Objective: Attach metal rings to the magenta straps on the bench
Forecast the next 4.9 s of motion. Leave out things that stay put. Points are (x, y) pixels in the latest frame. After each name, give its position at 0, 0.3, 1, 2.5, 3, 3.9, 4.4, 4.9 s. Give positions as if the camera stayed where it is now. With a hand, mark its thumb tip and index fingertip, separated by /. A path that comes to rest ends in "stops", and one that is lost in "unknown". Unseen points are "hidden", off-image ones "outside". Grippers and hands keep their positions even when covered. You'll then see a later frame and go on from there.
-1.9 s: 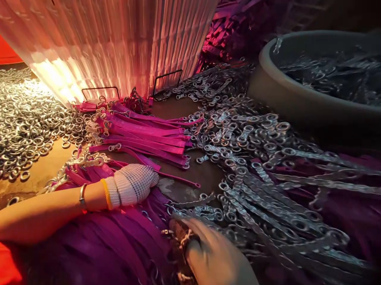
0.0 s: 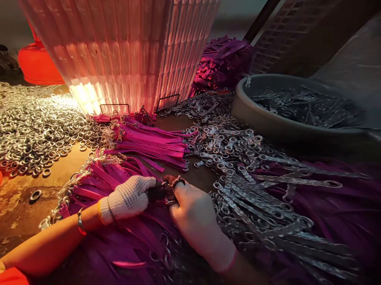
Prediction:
magenta strap: (146, 190) (149, 190) (134, 189) hidden hidden hidden hidden hidden
right hand: (181, 200)/(171, 195) (184, 203)/(171, 195) (189, 212)/(187, 211) (159, 196)/(147, 179) (179, 190)/(169, 173) (177, 199)/(174, 202) (198, 190)/(190, 190) (200, 209)/(189, 207)

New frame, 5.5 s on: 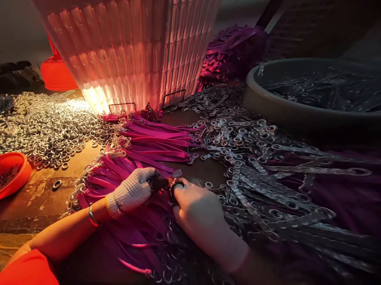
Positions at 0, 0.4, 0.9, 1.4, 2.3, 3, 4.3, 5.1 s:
magenta strap: (152, 180) (153, 179) (156, 185) (162, 179) hidden hidden hidden hidden
magenta strap: hidden hidden hidden hidden hidden hidden (172, 140) (153, 166)
metal strip with ring ends: hidden hidden hidden hidden (233, 173) (185, 184) hidden hidden
left hand: (163, 183)/(159, 190) (158, 187)/(163, 191) (164, 189)/(160, 195) (171, 188)/(169, 194) (164, 160)/(170, 169) (173, 171)/(168, 188) (181, 144)/(185, 140) (171, 188)/(166, 195)
right hand: (183, 199)/(175, 197) (189, 195)/(177, 190) (182, 198)/(178, 198) (194, 192)/(179, 185) (234, 174)/(235, 173) (201, 174)/(190, 161) (219, 185)/(203, 175) (191, 198)/(182, 198)

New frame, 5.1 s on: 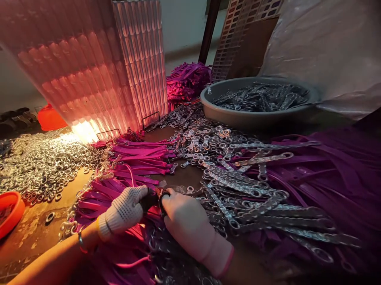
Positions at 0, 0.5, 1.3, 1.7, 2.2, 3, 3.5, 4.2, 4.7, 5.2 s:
magenta strap: (136, 182) (135, 186) (133, 192) hidden hidden hidden hidden hidden hidden hidden
metal strip with ring ends: hidden hidden hidden (203, 184) (201, 186) (165, 195) (166, 202) (164, 209) (172, 207) hidden
left hand: (152, 199)/(149, 207) (149, 202)/(152, 209) (111, 186)/(115, 186) (140, 174)/(153, 188) (160, 188)/(162, 203) (160, 190)/(158, 201) unknown
right hand: (171, 206)/(165, 207) (171, 209)/(160, 204) (177, 213)/(175, 210) (210, 183)/(206, 185) (210, 184)/(204, 186) (177, 201)/(171, 200) (175, 214)/(175, 215) (173, 217)/(172, 220) (182, 223)/(182, 223) (192, 187)/(181, 180)

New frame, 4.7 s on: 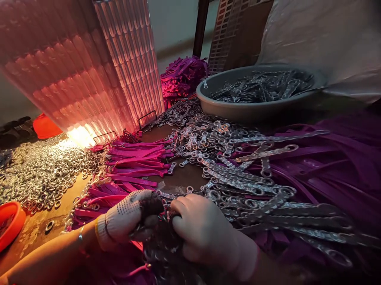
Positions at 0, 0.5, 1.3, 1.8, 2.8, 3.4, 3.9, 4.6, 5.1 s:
magenta strap: hidden (147, 176) (141, 199) (145, 196) hidden hidden hidden hidden hidden
metal strip with ring ends: hidden hidden hidden hidden (206, 166) (157, 196) (160, 198) (156, 198) (157, 206)
left hand: (164, 211)/(158, 217) (152, 186)/(154, 184) (155, 210)/(157, 216) (155, 208)/(155, 218) (139, 181)/(145, 181) (155, 198)/(163, 183) (152, 190)/(157, 194) (157, 194)/(153, 207) (155, 210)/(151, 212)
right hand: (178, 229)/(178, 229) (189, 188)/(178, 182) (178, 211)/(170, 211) (177, 216)/(169, 212) (207, 168)/(208, 169) (165, 198)/(154, 187) (166, 196)/(159, 187) (164, 204)/(147, 193) (169, 217)/(167, 217)

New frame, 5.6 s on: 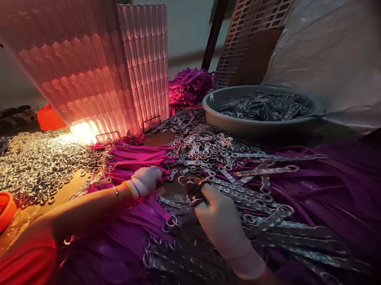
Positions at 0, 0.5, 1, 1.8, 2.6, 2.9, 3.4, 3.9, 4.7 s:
magenta strap: (152, 175) (150, 188) (146, 197) (144, 194) (144, 193) (150, 194) hidden hidden hidden
metal strip with ring ends: hidden hidden hidden hidden hidden hidden (214, 194) (171, 204) (162, 210)
left hand: (164, 186)/(160, 181) (156, 189)/(155, 193) (155, 192)/(148, 207) (156, 210)/(154, 218) (158, 216)/(152, 222) (152, 208)/(160, 202) (149, 196)/(154, 198) (153, 216)/(165, 200) (156, 218)/(162, 192)
right hand: (197, 191)/(189, 194) (182, 210)/(171, 207) (175, 211)/(165, 209) (175, 216)/(165, 210) (167, 220)/(163, 218) (191, 204)/(193, 203) (223, 193)/(219, 193) (175, 207)/(164, 202) (175, 222)/(167, 215)

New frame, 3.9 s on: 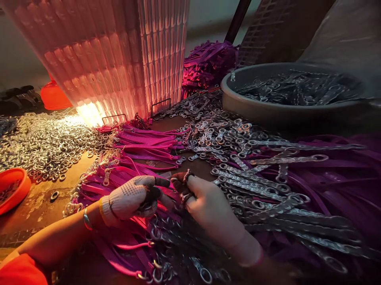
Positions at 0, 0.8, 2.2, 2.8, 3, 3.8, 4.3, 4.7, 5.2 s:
magenta strap: hidden hidden hidden (160, 179) (157, 182) (145, 177) hidden hidden hidden
metal strip with ring ends: (179, 186) (170, 191) hidden hidden hidden hidden hidden hidden hidden
metal strip with ring ends: hidden hidden hidden hidden hidden hidden (245, 160) (259, 153) (170, 202)
left hand: (162, 195)/(173, 182) (165, 198)/(171, 174) unknown
right hand: (183, 189)/(172, 184) (183, 203)/(174, 196) (216, 174)/(209, 178) (188, 197)/(177, 191) (184, 198)/(175, 197) (177, 211)/(173, 206) (252, 165)/(247, 165) (270, 158)/(265, 162) (173, 209)/(160, 188)

